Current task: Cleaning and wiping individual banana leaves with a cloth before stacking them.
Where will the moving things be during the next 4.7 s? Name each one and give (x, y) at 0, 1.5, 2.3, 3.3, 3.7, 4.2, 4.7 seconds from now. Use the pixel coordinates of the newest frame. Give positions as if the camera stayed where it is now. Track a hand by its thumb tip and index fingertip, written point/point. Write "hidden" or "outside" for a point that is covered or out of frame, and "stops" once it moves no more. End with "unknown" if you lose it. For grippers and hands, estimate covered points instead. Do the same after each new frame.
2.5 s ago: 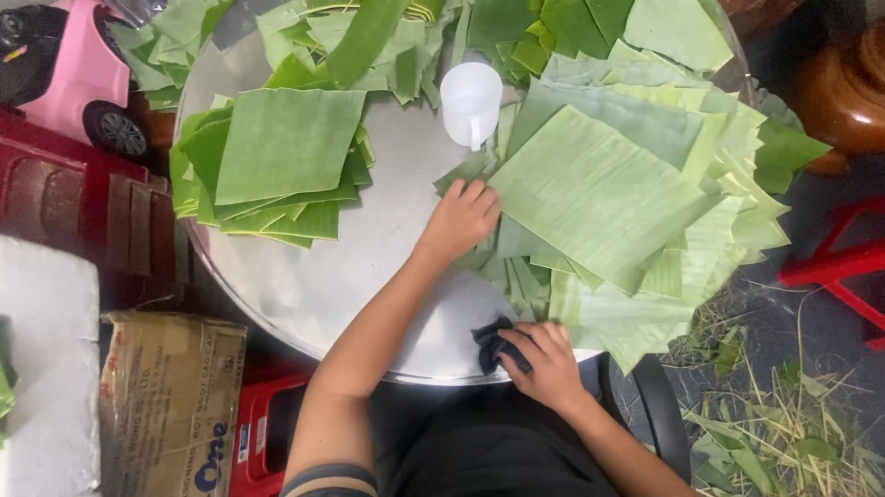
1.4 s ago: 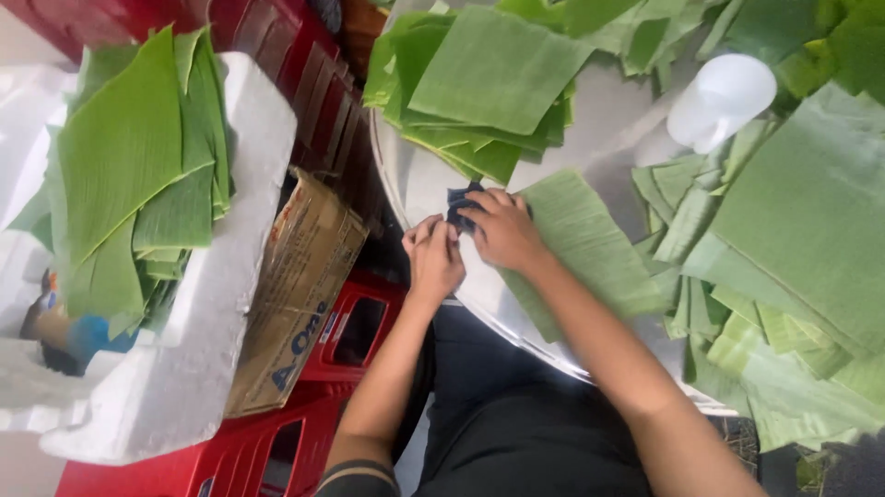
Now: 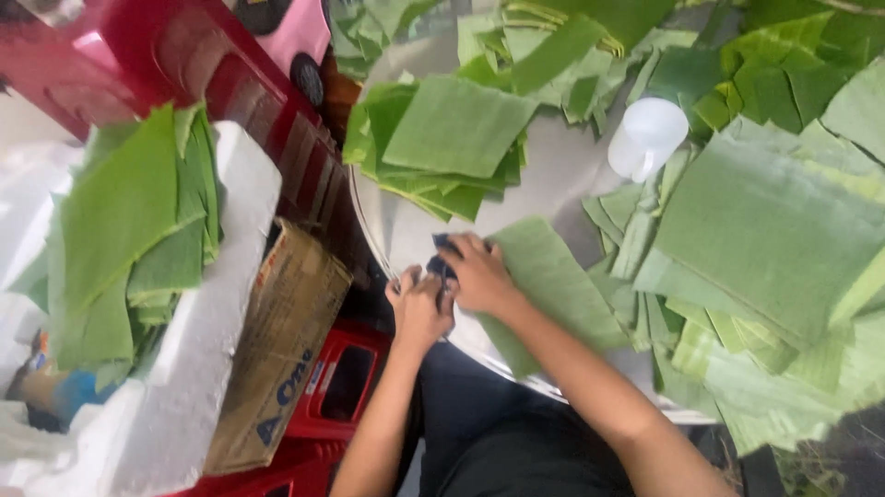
dark blue cloth: (444, 257) (517, 226) (459, 283) (547, 237) (465, 284) (483, 306) (486, 312)
light green banana leaf square: (543, 293) (515, 300) (537, 283) (498, 285) (511, 287) stops
left hand: (450, 294)/(443, 284) (435, 294)/(449, 273) (435, 292)/(447, 271) (421, 289)/(421, 269) (486, 352)/(471, 317) (491, 366)/(467, 319) (493, 371)/(468, 324)
right hand: (450, 281)/(441, 253) (519, 244)/(505, 229) (472, 285)/(466, 278) (544, 258)/(540, 240) (478, 304)/(468, 285) (490, 333)/(478, 312) (503, 332)/(493, 316)

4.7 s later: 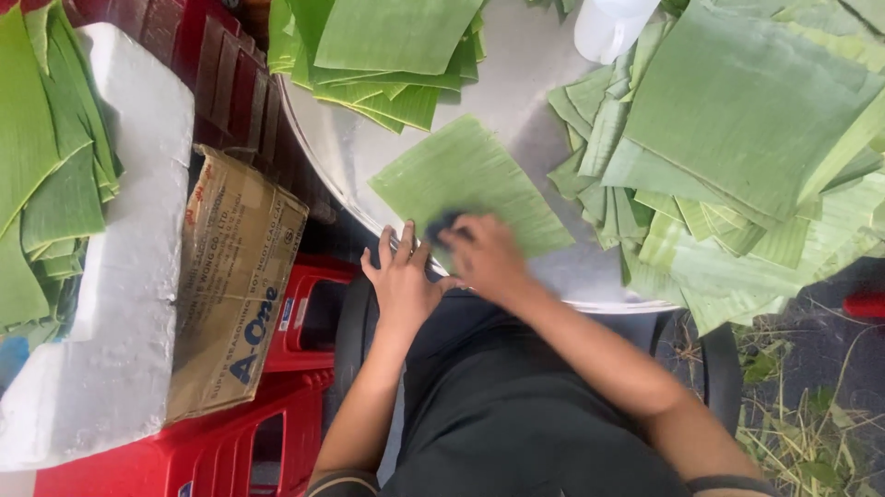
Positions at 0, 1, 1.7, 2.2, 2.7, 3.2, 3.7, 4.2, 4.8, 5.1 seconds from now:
dark blue cloth: (445, 229) (402, 190) (483, 311) (430, 189) (521, 84) (465, 125) (415, 137) (427, 232) (516, 208) (546, 199)
light green banana leaf square: (470, 197) (470, 202) (474, 210) (469, 199) (470, 198) (489, 192) (481, 204) (477, 186) (474, 190) (452, 164)
left hand: (458, 288)/(428, 244) (455, 293)/(393, 203) (446, 285)/(406, 216) (468, 290)/(468, 285) (446, 261)/(460, 257) (392, 162)/(398, 162) (385, 191)/(392, 187) (386, 190)/(393, 188) (387, 179)/(392, 179) (363, 125)/(369, 128)
right hand: (464, 248)/(453, 233) (423, 214)/(407, 208) (502, 315)/(487, 313) (448, 211)/(435, 197) (541, 105)/(528, 89) (483, 144)/(470, 124) (429, 156)/(419, 150) (448, 238)/(434, 231) (517, 241)/(512, 229) (539, 228)/(538, 207)

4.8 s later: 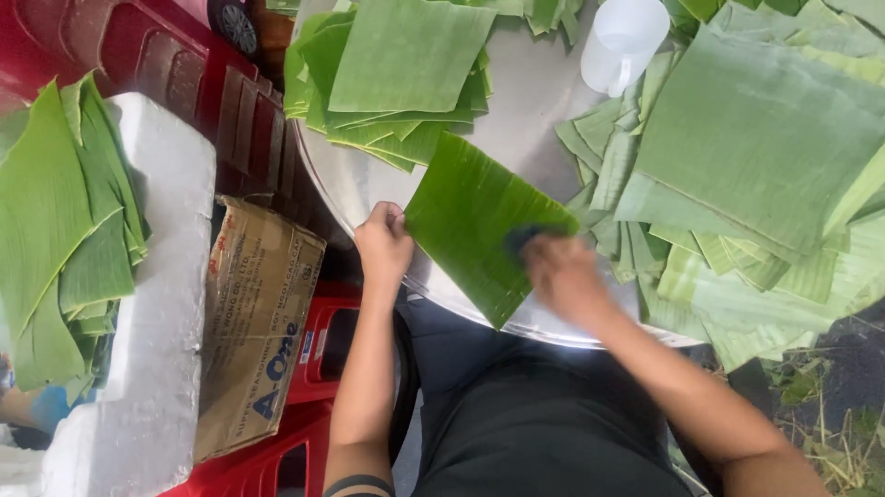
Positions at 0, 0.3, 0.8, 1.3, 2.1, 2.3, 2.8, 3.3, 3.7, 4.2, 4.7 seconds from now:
dark blue cloth: (527, 243) (557, 236) (556, 247) (563, 251) (494, 368) (454, 255) (424, 217) (484, 309) (437, 215) (512, 142) (449, 188)
light green banana leaf square: (484, 228) (460, 207) (373, 56) (384, 72) stops
dark green banana leaf square: (751, 138) (751, 138) (751, 138) (747, 150) (526, 226) (516, 230) (513, 231) (509, 227) (519, 234) (505, 246) (510, 237)
left hand: (397, 222)/(402, 222) (372, 176)/(378, 178) (321, 114)/(315, 113) (607, 202)/(650, 170) (438, 230)/(441, 233) (417, 243)/(425, 240) (417, 257)/(414, 239) (440, 266)/(418, 225) (455, 284)/(412, 216) (453, 288)/(413, 220) (452, 287)/(415, 222)
right hand: (530, 277)/(524, 264) (551, 265)/(549, 243) (555, 279)/(548, 257) (555, 274)/(549, 254) (520, 375)/(502, 364) (471, 271)/(458, 256) (437, 247)/(424, 231) (502, 338)/(486, 330) (451, 241)/(439, 224) (514, 161)/(512, 148) (461, 211)/(453, 199)

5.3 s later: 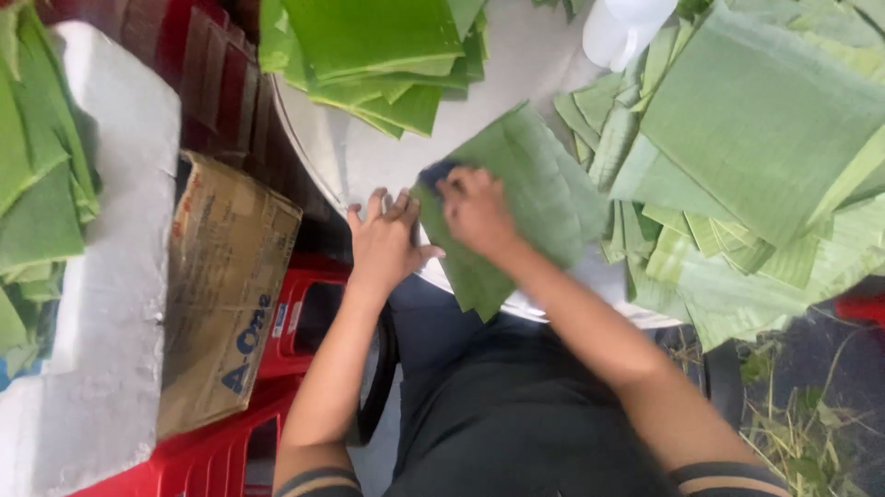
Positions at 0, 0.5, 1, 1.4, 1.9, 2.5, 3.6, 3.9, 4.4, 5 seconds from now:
dark blue cloth: (438, 178) (428, 201) (444, 220) (554, 189) (455, 238) (630, 155) (500, 114) (442, 177) (443, 216) (457, 250)
dark green banana leaf square: (505, 207) (504, 203) (504, 202) (498, 203) (502, 201) (515, 223) (504, 219) (510, 213) (510, 202) (509, 203)
green banana leaf square with pale edge: (590, 200) (592, 195) (593, 200) (580, 171) (551, 135) stops
left hand: (441, 253)/(417, 203) (433, 244)/(416, 210) (437, 257)/(417, 201) (440, 255)/(417, 200) (471, 313)/(466, 287) (452, 255)/(469, 247) (406, 203)/(405, 198) stops
right hand: (454, 204)/(445, 186) (440, 230)/(431, 208) (470, 233)/(467, 211) (551, 219)/(549, 201) (468, 259)/(455, 244) (655, 165)/(654, 173) (495, 142)/(492, 129) (452, 203)/(445, 186) (456, 243)/(446, 223) (469, 275)/(456, 258)

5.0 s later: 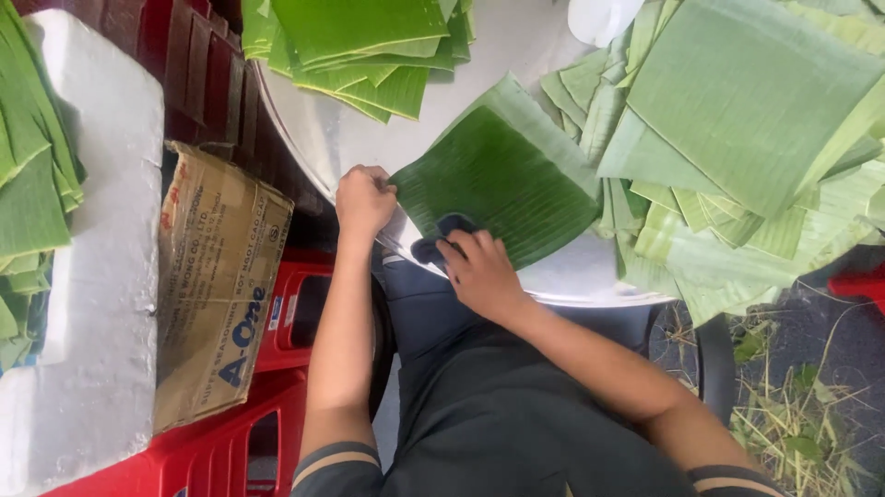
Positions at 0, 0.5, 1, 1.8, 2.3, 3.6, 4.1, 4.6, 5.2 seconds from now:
dark blue cloth: (444, 239) (538, 209) (522, 155) (515, 163) (524, 121) (546, 118) (639, 152) (424, 174) (436, 214)
dark green banana leaf square: (495, 191) (490, 198) (481, 201) (478, 201) (482, 202) (505, 201) (370, 14) (364, 21) (364, 21)
green banana leaf square with pale edge: (539, 127) (539, 127) (539, 127) (539, 127) (539, 127) (539, 127) (539, 127) (511, 190) (515, 187)
left hand: (389, 192)/(387, 187) (434, 194)/(416, 151) (468, 198)/(466, 150) (464, 204)/(463, 153) (466, 205)/(463, 148) (419, 190)/(409, 184) (273, 17)/(268, 13) (411, 209)/(410, 193) (410, 207)/(409, 190)
right hand: (456, 263)/(443, 246) (555, 219)/(539, 197) (502, 186)/(488, 172) (506, 198)/(480, 181) (521, 163)/(501, 150) (577, 151)/(555, 135) (660, 173)/(654, 159) (446, 188)/(423, 171) (438, 236)/(434, 218)

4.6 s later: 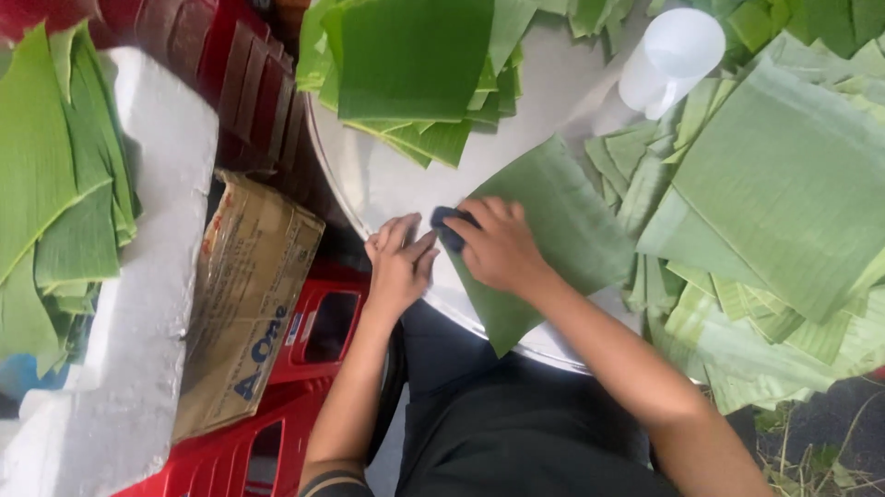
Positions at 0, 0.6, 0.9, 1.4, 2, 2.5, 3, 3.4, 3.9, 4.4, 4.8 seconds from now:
dark blue cloth: (452, 225) (459, 262) (499, 357) (441, 208) (429, 210) (469, 184) (548, 157) (481, 192) (452, 244) (467, 238) (577, 209)
green banana leaf square with pale edge: (536, 239) (539, 239) (535, 238) (532, 237) (522, 240) (511, 238) (504, 242) (513, 236) (512, 237) (511, 234) (505, 236)
left hand: (435, 252)/(436, 237) (434, 252)/(435, 234) (465, 274)/(437, 233) (444, 264)/(432, 227) (435, 269)/(423, 231) (439, 269)/(423, 227) (439, 272)/(423, 223) (438, 272)/(423, 223) (438, 272)/(423, 222) (457, 321)/(441, 271) (459, 330)/(442, 270)
right hand: (472, 241)/(451, 222) (459, 285)/(456, 265) (506, 376)/(497, 358) (446, 227)/(439, 198) (437, 234)/(425, 213) (474, 207)/(470, 194) (534, 175)/(530, 168) (484, 207)/(477, 199) (458, 259)/(448, 242) (478, 254)/(471, 237) (568, 229)/(569, 214)

